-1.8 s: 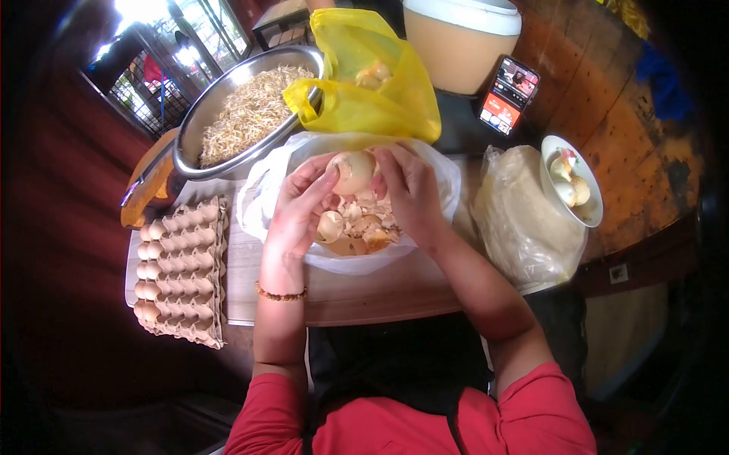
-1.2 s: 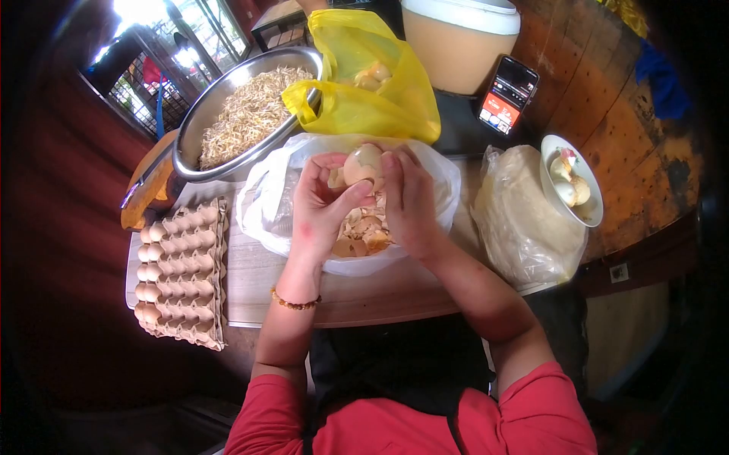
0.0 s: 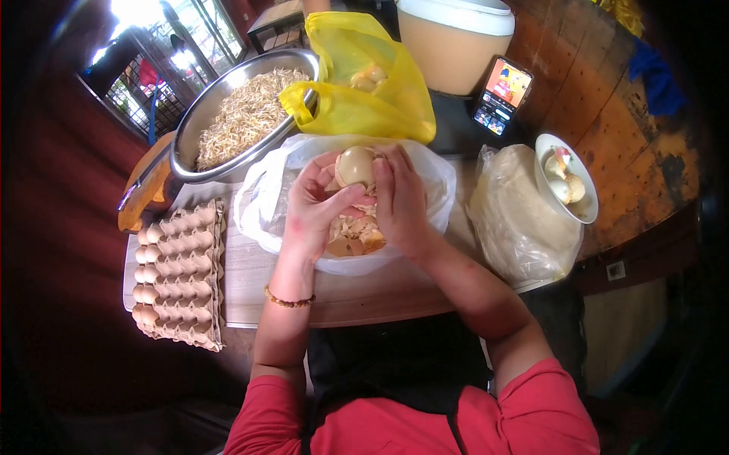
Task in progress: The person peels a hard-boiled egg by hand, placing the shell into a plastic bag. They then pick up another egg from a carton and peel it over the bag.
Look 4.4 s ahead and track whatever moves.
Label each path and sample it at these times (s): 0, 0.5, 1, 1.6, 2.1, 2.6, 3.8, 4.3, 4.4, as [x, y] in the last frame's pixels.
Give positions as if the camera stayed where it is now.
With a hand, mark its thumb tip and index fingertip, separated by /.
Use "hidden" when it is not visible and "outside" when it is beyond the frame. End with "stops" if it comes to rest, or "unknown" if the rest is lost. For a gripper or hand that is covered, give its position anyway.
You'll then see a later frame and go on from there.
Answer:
hard-boiled egg: [357, 168] [353, 168] [351, 168] [357, 167] [332, 161] [316, 159] [341, 170] [319, 170] [300, 165]
left hand: [358, 183]/[352, 154] [355, 181]/[355, 155] [352, 183]/[351, 161] [351, 179]/[352, 158] [335, 171]/[328, 146] [286, 156]/[309, 141] [342, 172]/[334, 151] [291, 153]/[322, 155] [275, 148]/[315, 149]
right hand: [373, 161]/[370, 149] [378, 152]/[374, 145] [372, 155]/[370, 150] [387, 147]/[378, 141] [375, 150]/[380, 149] [352, 172]/[364, 150] [366, 163]/[358, 144] stops

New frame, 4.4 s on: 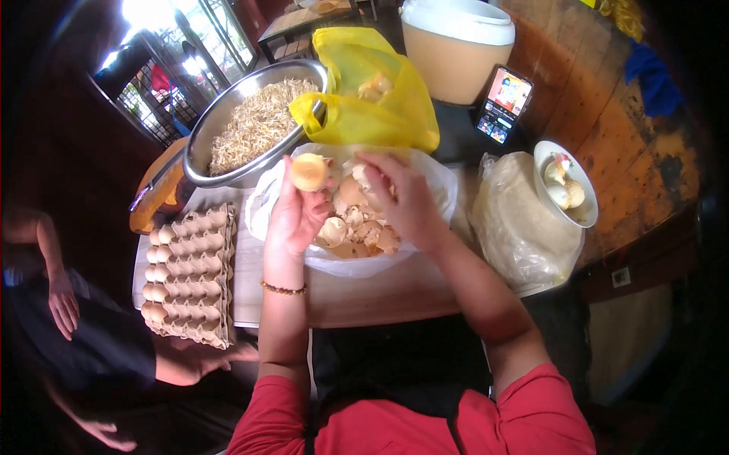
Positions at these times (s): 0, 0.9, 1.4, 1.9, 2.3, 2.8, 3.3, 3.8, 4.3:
hard-boiled egg: [309, 172] [354, 90] hidden hidden hidden hidden hidden hidden hidden
hard-boiled egg: [158, 292] hidden hidden [161, 295] [166, 275] [288, 224] [353, 171] [337, 178] [347, 185]
left hand: [285, 155]/[323, 157] [338, 56]/[323, 26] [148, 257]/[141, 255] [157, 288]/[153, 285] [175, 278]/[144, 270] [292, 222]/[287, 188] [348, 169]/[362, 163] [347, 176]/[352, 160] [351, 181]/[354, 164]
right hand: [371, 165]/[361, 155] [359, 191]/[360, 168] [350, 195]/[348, 174] [354, 194]/[351, 177] [351, 196]/[348, 180] [332, 233]/[325, 175] [361, 191]/[360, 144] [358, 187]/[352, 148] [374, 173]/[363, 161]

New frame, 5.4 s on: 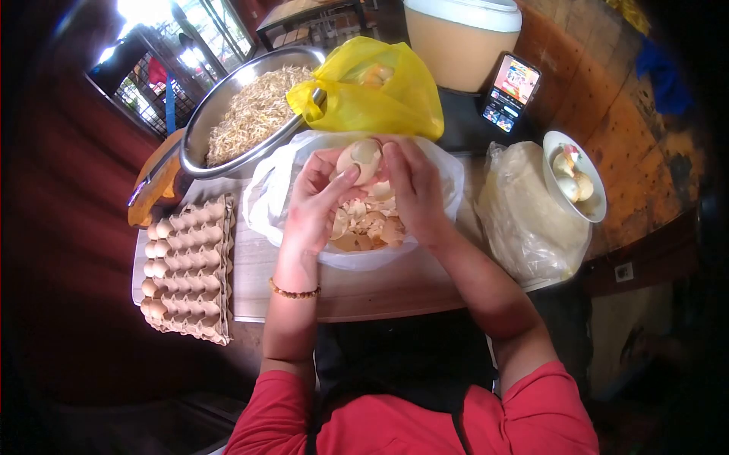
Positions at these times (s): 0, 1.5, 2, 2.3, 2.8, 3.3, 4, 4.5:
hard-boiled egg: [360, 163] [359, 160] [342, 156] [363, 161] [363, 165] [352, 162] [359, 160] [362, 172]
left hand: [358, 167]/[356, 151] [353, 168]/[357, 150] [321, 155]/[344, 146] [353, 166]/[359, 152] [373, 180]/[362, 148] [345, 170]/[349, 142] [344, 162]/[351, 149] [362, 172]/[363, 150]
right hand: [387, 148]/[377, 142] [400, 140]/[395, 135] [402, 138]/[398, 137] [377, 158]/[378, 150] [383, 152]/[389, 148] [389, 146]/[394, 143] [371, 163]/[375, 134] [378, 158]/[375, 144]

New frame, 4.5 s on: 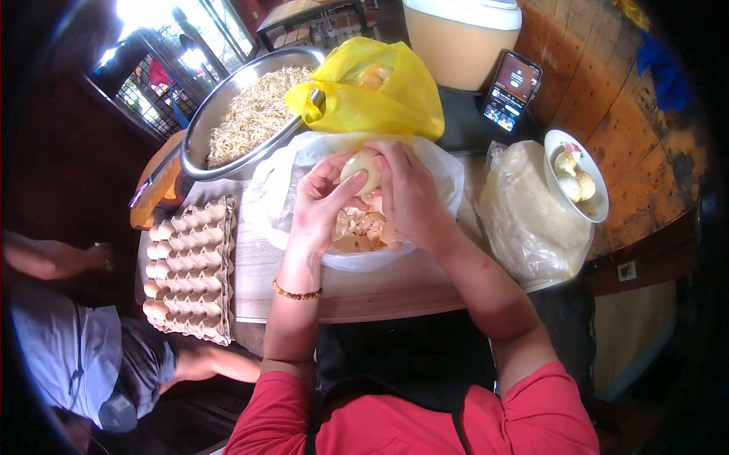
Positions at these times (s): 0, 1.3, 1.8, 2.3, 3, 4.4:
hard-boiled egg: [360, 173] [342, 158] [365, 162] [359, 161] [269, 96] hidden
left hand: [360, 173]/[361, 151] [324, 160]/[337, 142] [347, 163]/[359, 146] [355, 171]/[355, 146] [246, 100]/[274, 79] [136, 238]/[125, 238]
right hand: [376, 159]/[373, 144] [379, 149]/[382, 137] [385, 150]/[383, 135] [384, 152]/[385, 137] [360, 173]/[371, 136] [370, 160]/[372, 145]

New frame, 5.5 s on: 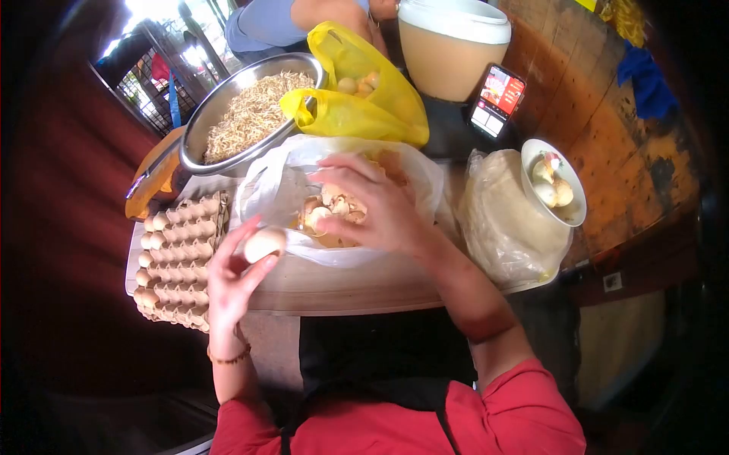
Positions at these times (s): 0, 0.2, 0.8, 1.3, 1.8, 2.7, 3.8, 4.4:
hard-boiled egg: [264, 245] [320, 187] [338, 168] [336, 170] [331, 168] [337, 172] [349, 158] [350, 158]
left hand: [275, 254]/[260, 217] [317, 188]/[323, 166] [329, 159]/[349, 152] [331, 160]/[350, 153] [324, 156]/[343, 155] [329, 164]/[345, 158] [356, 171]/[342, 148] [335, 161]/[341, 146]
right hand: [323, 218]/[316, 177] [320, 218]/[316, 154] [344, 182]/[340, 137] [345, 177]/[342, 137] [350, 173]/[345, 145] [370, 155]/[371, 147] [370, 147]/[358, 142] [384, 144]/[378, 142]

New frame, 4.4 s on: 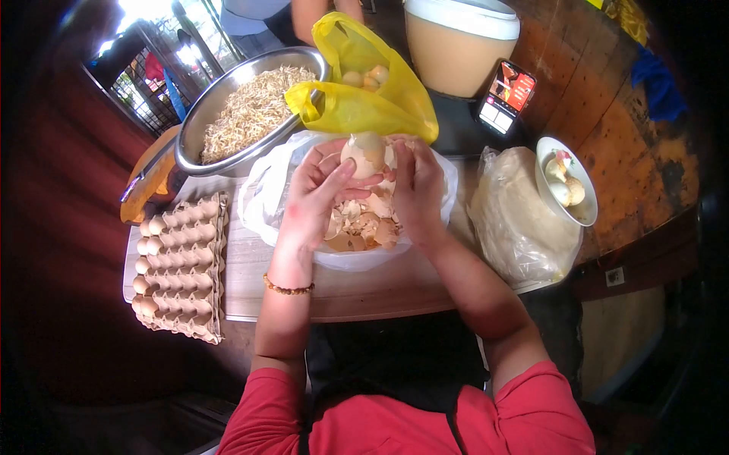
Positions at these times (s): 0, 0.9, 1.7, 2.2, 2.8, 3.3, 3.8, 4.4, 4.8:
hard-boiled egg: [364, 156] [368, 162] [366, 161] [367, 160] [347, 166] [347, 158] [350, 170] [331, 177] [343, 157]
left hand: [349, 160]/[354, 143] [361, 170]/[360, 147] [359, 169]/[362, 149] [353, 170]/[359, 152] [346, 171]/[347, 147] [326, 162]/[342, 142] [348, 162]/[360, 149] [295, 147]/[335, 154] [326, 153]/[337, 142]
right hand: [400, 141]/[392, 139] [385, 149]/[377, 139] [388, 145]/[379, 138] [392, 145]/[384, 145] [376, 157]/[375, 144] [368, 159]/[370, 141] [367, 163]/[365, 144] [394, 141]/[389, 149] [348, 174]/[360, 134]

